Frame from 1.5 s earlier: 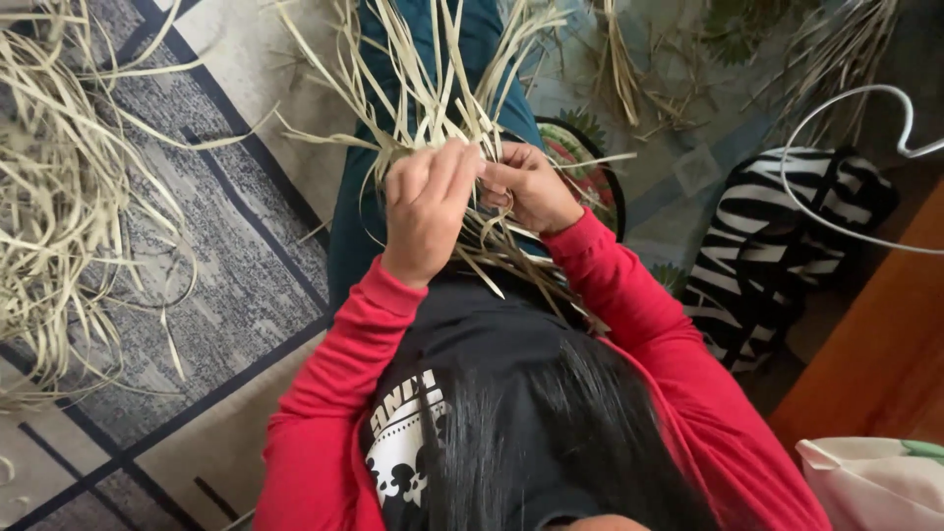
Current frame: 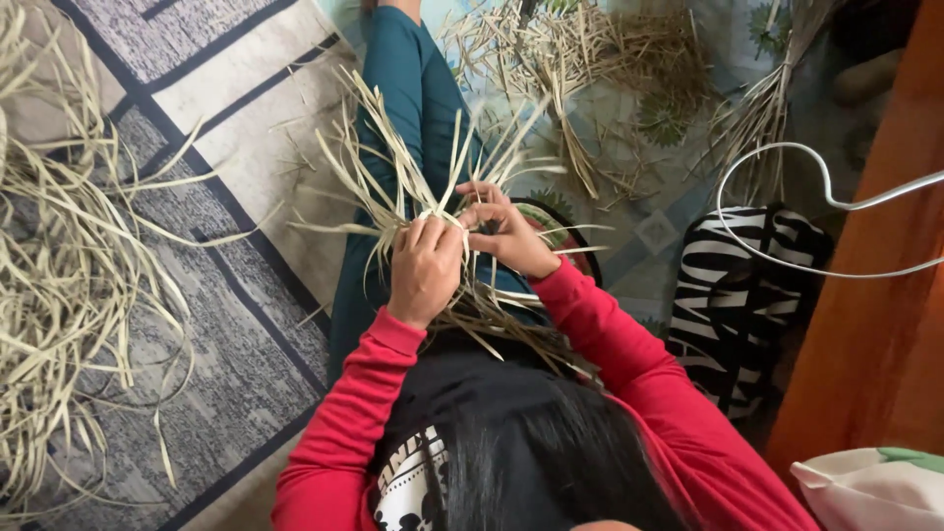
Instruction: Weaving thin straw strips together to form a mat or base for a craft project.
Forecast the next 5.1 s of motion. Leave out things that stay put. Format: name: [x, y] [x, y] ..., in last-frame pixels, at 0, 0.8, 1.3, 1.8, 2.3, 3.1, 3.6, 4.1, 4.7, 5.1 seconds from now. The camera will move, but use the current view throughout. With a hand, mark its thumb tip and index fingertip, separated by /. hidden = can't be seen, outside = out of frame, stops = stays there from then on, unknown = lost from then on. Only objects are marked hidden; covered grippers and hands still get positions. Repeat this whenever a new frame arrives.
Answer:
partly woven straw mat: [450, 236] [445, 241] [421, 232] [429, 238] [422, 236] [417, 235] [430, 225] [429, 231] [425, 236] [430, 229]
left hand: [459, 229]/[454, 239] [306, 178]/[329, 171] [404, 208]/[420, 199] [429, 223]/[425, 218] [413, 217]/[398, 231] [408, 239]/[393, 246] [420, 230]/[409, 221] [423, 232]/[407, 222] [423, 241]/[410, 230] [423, 239]/[413, 228]
right hand: [457, 243]/[457, 232] [468, 251]/[467, 237] [441, 241]/[437, 228] [439, 247]/[435, 237] [437, 243]/[446, 231] [437, 241]/[433, 228] [449, 204]/[449, 196] [410, 216]/[441, 228] [419, 217]/[439, 224] [417, 213]/[434, 218]

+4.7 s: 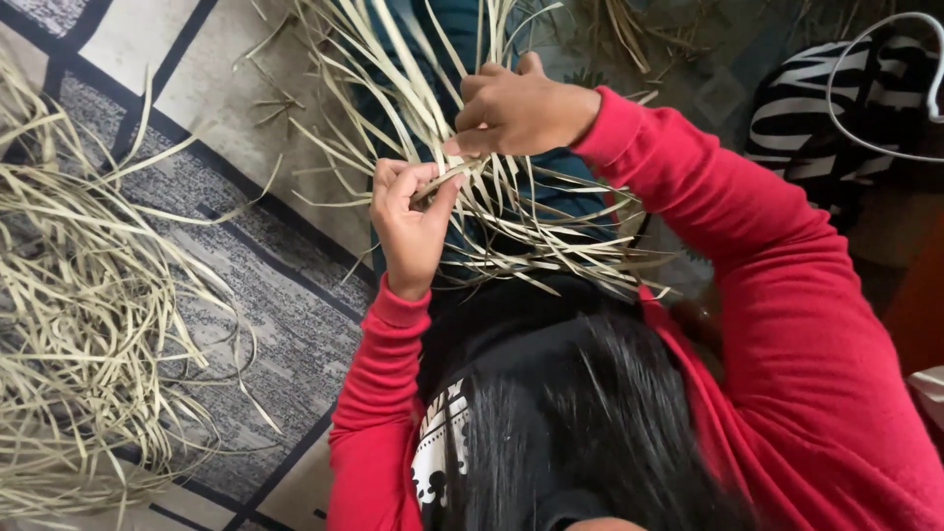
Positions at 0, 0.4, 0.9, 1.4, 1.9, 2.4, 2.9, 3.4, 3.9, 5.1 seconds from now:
partly woven straw mat: [465, 171] [467, 163] [447, 175] [448, 179] [449, 177] [457, 173] [463, 182] [470, 188] stops
left hand: [462, 181]/[443, 172] [461, 179]/[447, 168] [431, 179]/[423, 162] [416, 176]/[422, 174] [433, 186]/[425, 189] [442, 185]/[439, 182] [449, 184]/[447, 177] [453, 192]/[448, 184] [450, 203]/[450, 198] [453, 194]/[455, 192]
right hand: [454, 149]/[481, 149] [447, 149]/[470, 147] [426, 135]/[428, 111] [433, 132]/[430, 119] [418, 141]/[417, 126] [404, 136]/[428, 115] [472, 155]/[470, 151] [474, 161]/[466, 158] [442, 165]/[444, 162] [474, 177]/[463, 153]

